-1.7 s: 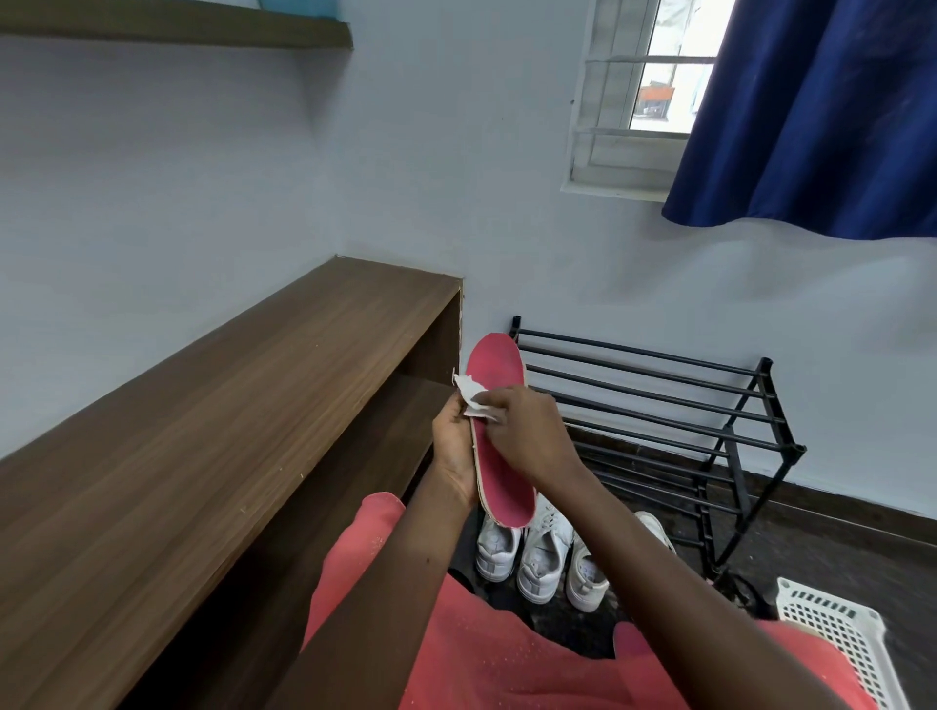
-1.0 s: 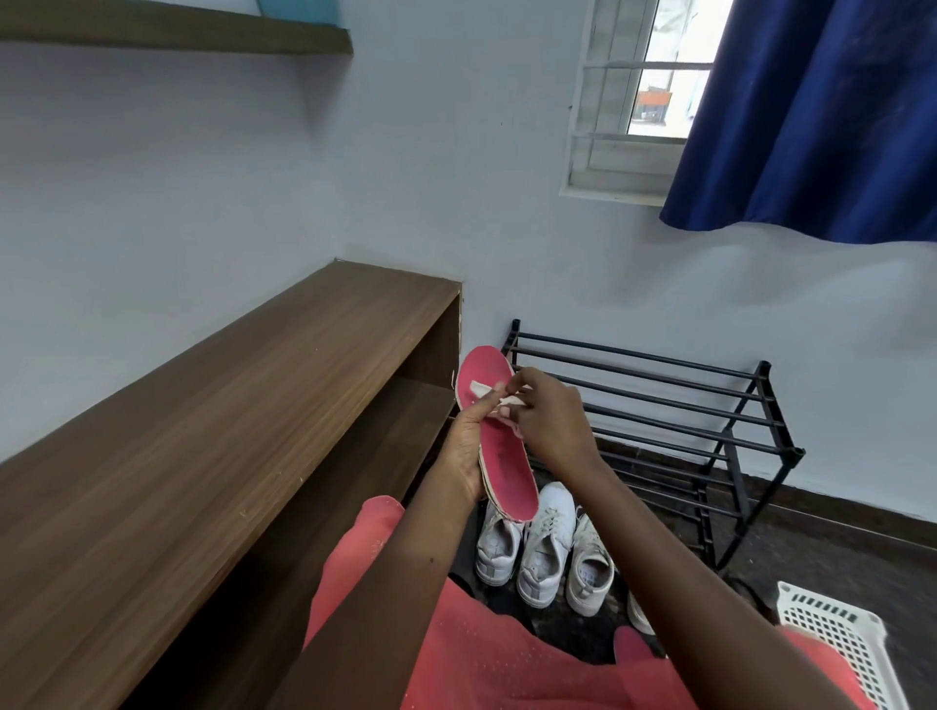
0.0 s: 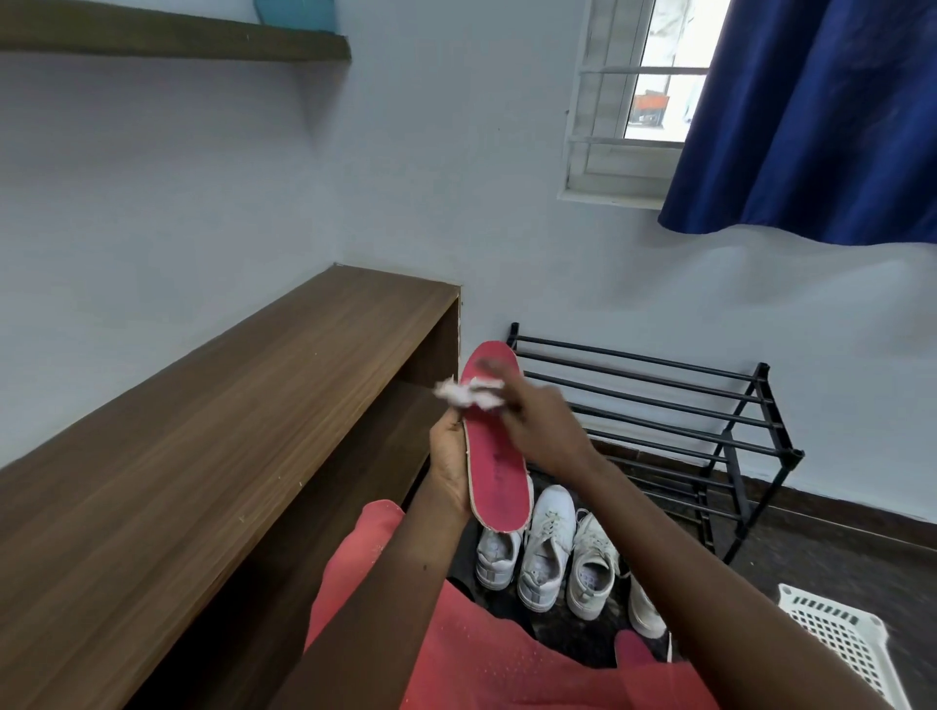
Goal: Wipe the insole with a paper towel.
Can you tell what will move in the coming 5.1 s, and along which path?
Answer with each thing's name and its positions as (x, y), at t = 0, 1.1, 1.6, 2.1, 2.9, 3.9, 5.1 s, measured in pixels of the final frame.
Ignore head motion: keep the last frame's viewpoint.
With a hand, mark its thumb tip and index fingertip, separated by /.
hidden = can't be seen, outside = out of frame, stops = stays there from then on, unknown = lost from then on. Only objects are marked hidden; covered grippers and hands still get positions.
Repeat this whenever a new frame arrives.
pink insole: (495, 438) (479, 435) (497, 447) (495, 442) (504, 446) (508, 472) (487, 492)
white paper towel: (471, 392) (472, 452) (482, 409) (473, 415) (484, 404) (518, 370) (475, 426)
left hand: (484, 385)/(507, 391) (445, 396)/(486, 405) (465, 402)/(509, 405) (496, 399)/(501, 399) (485, 399)/(518, 400) (490, 400)/(536, 416) (457, 396)/(506, 411)
right hand: (504, 406)/(478, 354) (472, 465)/(449, 446) (497, 412)/(484, 402) (482, 419)/(467, 417) (509, 400)/(505, 365) (535, 375)/(528, 354) (491, 426)/(470, 424)

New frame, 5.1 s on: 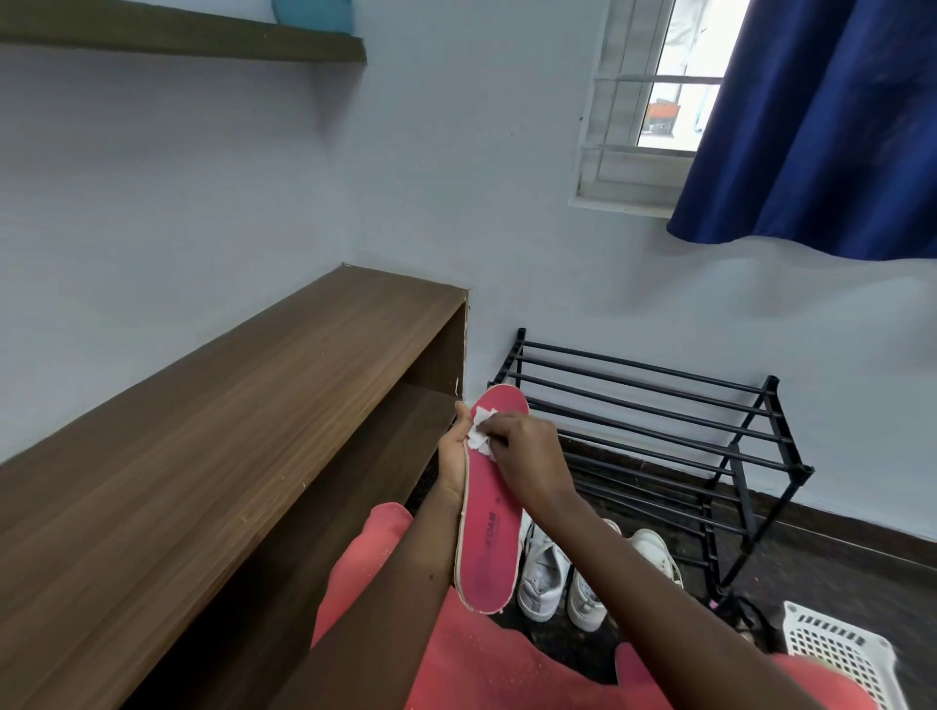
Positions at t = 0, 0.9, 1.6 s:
white paper towel: (482, 432) (486, 425) (505, 417)
left hand: (464, 402)/(513, 418) (494, 387)/(520, 419) (499, 399)/(535, 408)
right hand: (497, 433)/(476, 430) (498, 432)/(483, 432) (517, 436)/(504, 438)

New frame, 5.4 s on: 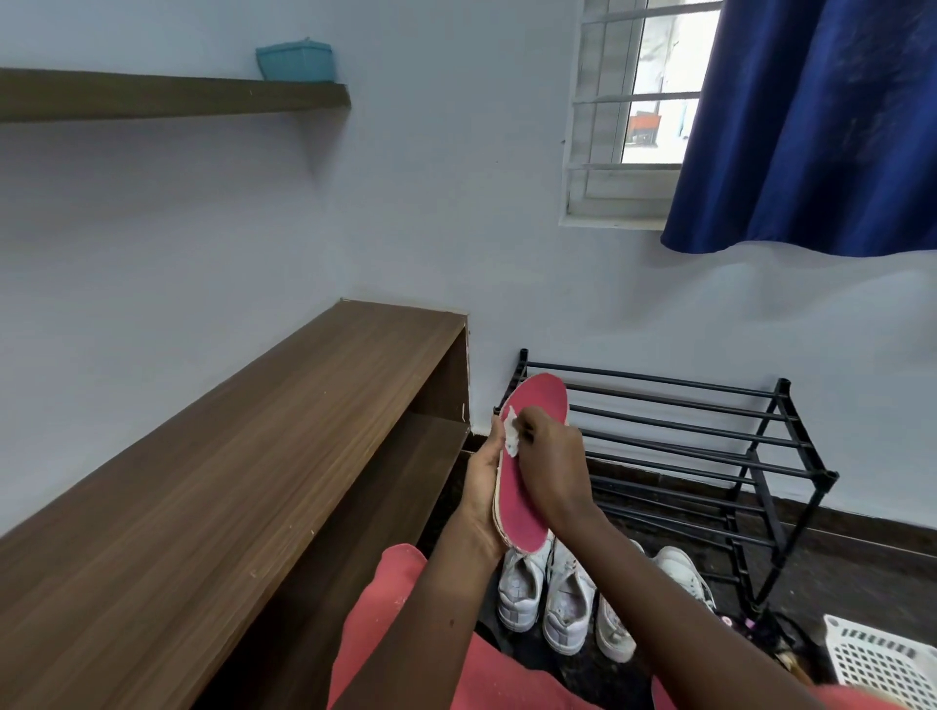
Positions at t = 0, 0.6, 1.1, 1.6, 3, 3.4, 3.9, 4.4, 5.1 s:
pink insole: hidden hidden (479, 447) (467, 431) (502, 447) (517, 459) (505, 514) (525, 522) (520, 507)
white paper towel: (511, 432) (490, 458) (487, 507) (483, 496) (500, 473) (494, 474) (483, 477) (520, 412) (516, 427)
right hand: (529, 426)/(519, 441) (505, 449)/(505, 416) (503, 506)/(506, 478) (503, 500)/(500, 469) (514, 467)/(512, 438) (505, 469)/(501, 437) (500, 472)/(494, 444) (534, 410)/(529, 389) (524, 417)/(523, 396)

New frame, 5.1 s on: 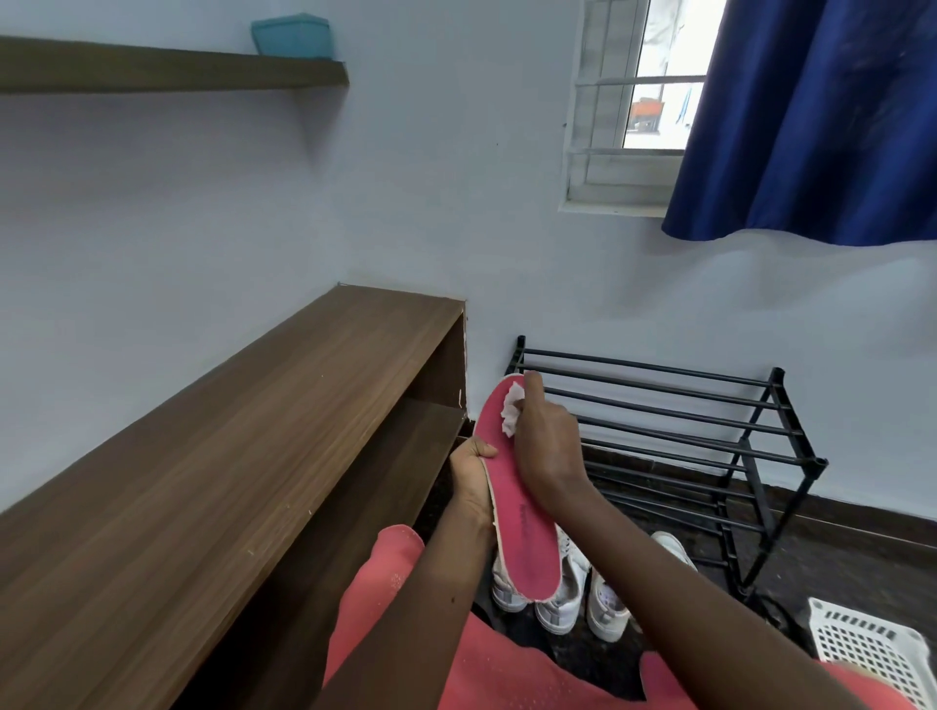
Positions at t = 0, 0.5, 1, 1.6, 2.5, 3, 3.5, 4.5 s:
pink insole: (515, 487) (502, 471) (487, 445) (562, 502) (622, 686) (608, 669) stops
pink insole: (659, 676) (659, 676) (659, 676) (659, 676) (659, 676) (685, 697) (686, 618) (550, 416)
white paper towel: (512, 410) (483, 435) (530, 497) (605, 573) outside outside (687, 689) (528, 461)
left hand: (499, 451)/(517, 429) (468, 406)/(509, 414) (448, 414)/(478, 413) (558, 509)/(552, 497) outside outside (666, 654)/(666, 652) (524, 408)/(569, 422)
right hand: (521, 399)/(520, 379) (498, 434)/(491, 401) (555, 506)/(538, 480) (623, 582)/(603, 568) outside outside (699, 708)/(681, 693) (547, 461)/(541, 467)

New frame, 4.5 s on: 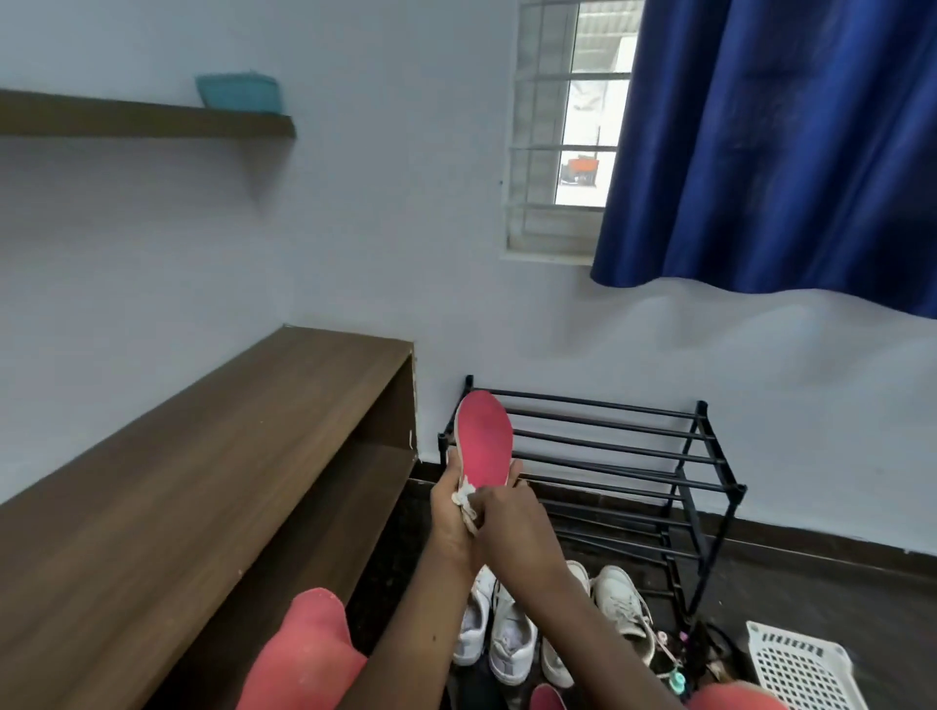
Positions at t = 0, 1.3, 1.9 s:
white paper towel: (466, 502) (445, 514) (472, 520)
left hand: (462, 449)/(507, 461) (457, 452)/(480, 462) (453, 445)/(486, 451)
right hand: (483, 501)/(478, 507) (469, 503)/(460, 447) (492, 506)/(481, 466)

